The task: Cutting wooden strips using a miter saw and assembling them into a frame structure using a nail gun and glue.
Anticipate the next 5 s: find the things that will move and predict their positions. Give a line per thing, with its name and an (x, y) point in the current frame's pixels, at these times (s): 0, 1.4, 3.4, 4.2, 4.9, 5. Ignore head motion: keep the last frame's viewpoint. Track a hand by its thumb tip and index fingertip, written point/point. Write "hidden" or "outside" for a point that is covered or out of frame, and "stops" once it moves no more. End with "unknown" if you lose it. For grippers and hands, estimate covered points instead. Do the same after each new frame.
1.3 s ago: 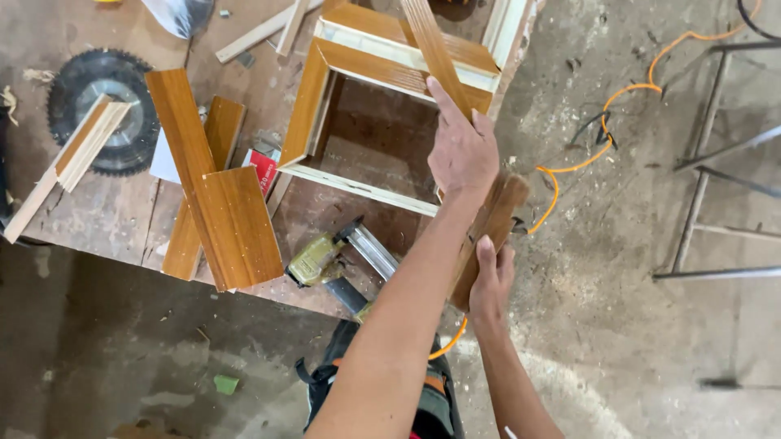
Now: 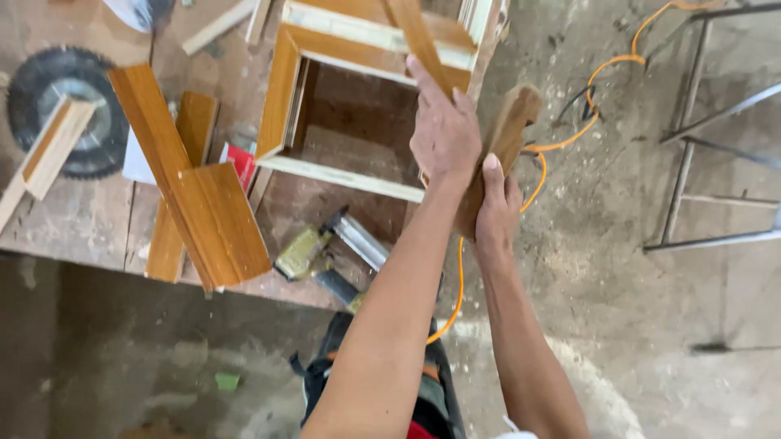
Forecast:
wooden hand plane: (499, 159) (489, 190) outside (76, 248) stops
long mitered wooden strip: (414, 27) (413, 22) (358, 3) (397, 14) outside outside
left hand: (457, 91)/(403, 60) (456, 88)/(403, 57) (281, 76)/(271, 6) (382, 74)/(421, 24) (325, 77)/(379, 67) (302, 98)/(364, 92)
right hand: (494, 164)/(482, 156) (484, 185)/(475, 184) (25, 333)/(83, 296) (346, 263)/(360, 238) (373, 167)/(412, 119) (358, 168)/(393, 118)

